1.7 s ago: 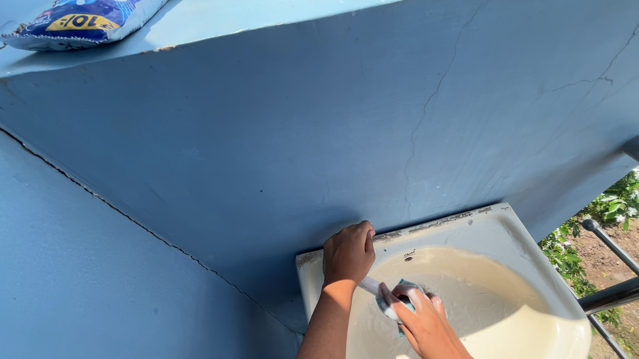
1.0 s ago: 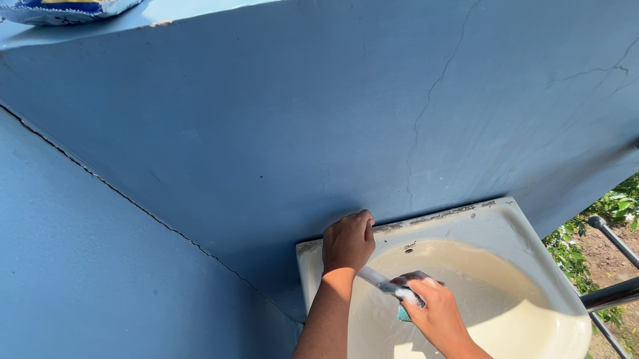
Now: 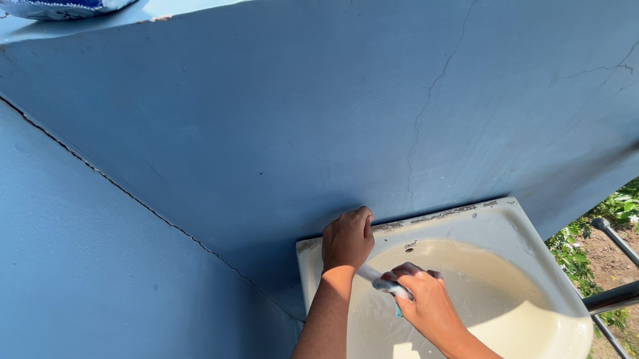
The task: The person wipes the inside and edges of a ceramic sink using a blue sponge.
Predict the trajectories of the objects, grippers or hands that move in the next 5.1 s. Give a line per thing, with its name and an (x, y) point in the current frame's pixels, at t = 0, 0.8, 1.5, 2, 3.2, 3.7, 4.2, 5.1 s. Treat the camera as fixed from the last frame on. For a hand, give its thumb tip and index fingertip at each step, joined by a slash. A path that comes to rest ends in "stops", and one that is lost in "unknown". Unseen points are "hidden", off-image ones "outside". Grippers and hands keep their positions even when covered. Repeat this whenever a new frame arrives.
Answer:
blue sponge: (398, 294) (383, 276) (397, 286) (395, 281) (389, 284) (398, 290) (397, 289) (389, 266)
left hand: (366, 220)/(368, 220) (363, 214)/(367, 214) (364, 213)/(368, 215) (364, 213)/(367, 215) (361, 208)/(364, 209) (359, 205)/(361, 206) (359, 218)/(354, 229) (364, 216)/(359, 234)
right hand: (398, 291)/(384, 276) (376, 260)/(369, 252) (396, 282)/(381, 270) (390, 283)/(379, 269) (391, 283)/(375, 272) (395, 285)/(384, 272) (394, 282)/(384, 267) (386, 291)/(373, 278)

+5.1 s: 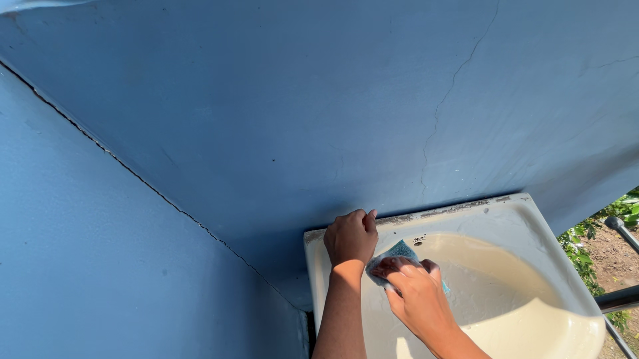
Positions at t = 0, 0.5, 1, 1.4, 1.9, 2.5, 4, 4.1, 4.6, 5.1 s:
blue sponge: (397, 261) (394, 257) (396, 255) (395, 254) (394, 251) (388, 271) (400, 281) (402, 284) (411, 270) (402, 267)
right hand: (394, 287)/(380, 273) (387, 288)/(381, 277) (386, 282)/(377, 268) (386, 276)/(371, 263) (382, 276)/(369, 264) (382, 277)/(367, 263) (397, 279)/(385, 261) (400, 284)/(389, 265) (394, 291)/(379, 265) (392, 293)/(384, 264)

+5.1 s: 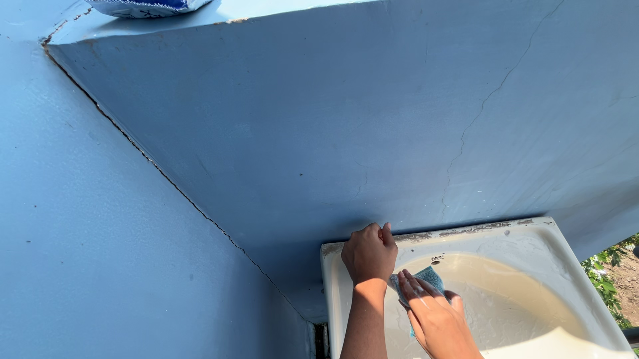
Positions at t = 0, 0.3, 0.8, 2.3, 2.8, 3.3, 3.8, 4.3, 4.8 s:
blue sponge: (421, 285) (400, 295) (395, 298) (410, 283) (417, 299) (409, 308) (397, 290) (431, 301) (403, 305)
right hand: (410, 311)/(403, 281) (396, 275)/(394, 273) (391, 290)/(397, 272) (388, 290)/(400, 270) (384, 275)/(384, 287) (383, 281)/(388, 280) (389, 286)/(399, 273) (423, 304)/(432, 284) (404, 329)/(393, 299)

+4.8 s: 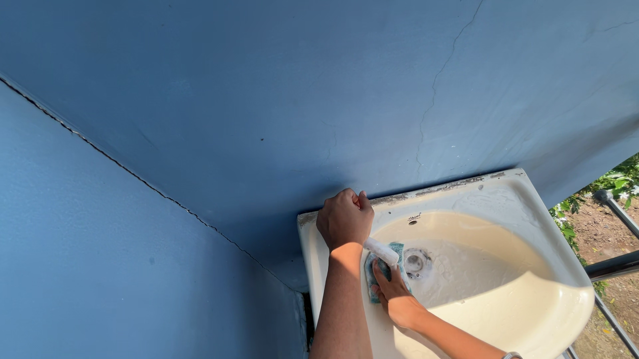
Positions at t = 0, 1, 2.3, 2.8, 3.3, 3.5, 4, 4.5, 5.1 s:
blue sponge: (384, 270) hidden (387, 267) (402, 257) (396, 260) (386, 333) (383, 332) (388, 342) (439, 347)
right hand: (386, 293)/(375, 265) (342, 313)/(358, 275) (392, 288)/(380, 265) (403, 282)/(389, 265) (396, 278)/(394, 252) (398, 343)/(377, 329) (386, 334)/(365, 318) (394, 347)/(370, 333) (454, 343)/(434, 354)

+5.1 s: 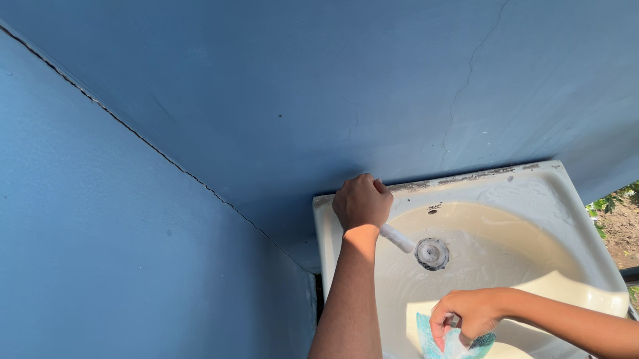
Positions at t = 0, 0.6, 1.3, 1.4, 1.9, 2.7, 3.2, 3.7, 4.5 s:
blue sponge: (451, 342) (445, 298) (407, 305) (392, 329) (398, 295) (427, 309) (408, 314) (382, 298) (370, 277)
left hand: (378, 182)/(375, 194) (378, 183)/(374, 199) (383, 181)/(375, 205) (386, 180)/(378, 202) (386, 184)/(379, 200) (380, 193)/(372, 203) (389, 191)/(375, 200) stops
right hand: (468, 340)/(446, 348) (446, 306)/(432, 287) (412, 314)/(402, 295) (406, 335)/(388, 320) (407, 310)/(395, 292) (448, 323)/(429, 315) (422, 328)/(404, 315) (399, 314)/(375, 296) (374, 289)/(370, 266)

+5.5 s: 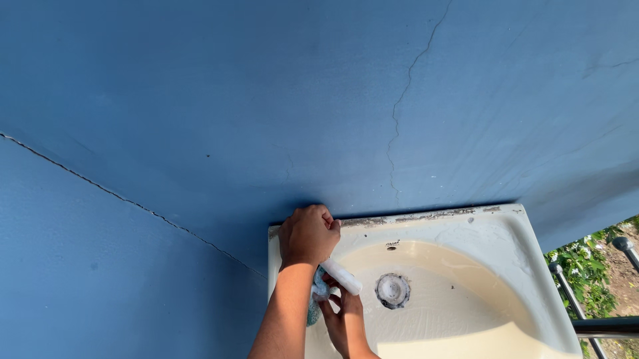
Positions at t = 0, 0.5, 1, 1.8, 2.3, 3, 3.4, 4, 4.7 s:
blue sponge: (318, 294) (351, 241) (353, 236) (357, 237) (354, 236) (366, 237) (508, 238) (421, 243) (499, 250)
left hand: (337, 223)/(330, 228) (340, 219)/(329, 229) (342, 214)/(329, 229) (333, 207)/(327, 223) (335, 206)/(327, 226) (340, 213)/(331, 228) stops
right hand: (320, 293)/(333, 267) (349, 255)/(346, 235) (348, 259)/(346, 243) (357, 257)/(349, 246) (354, 258)/(338, 247) (371, 257)/(355, 243) (491, 252)/(482, 228) (417, 258)/(405, 239) (485, 252)/(479, 231)

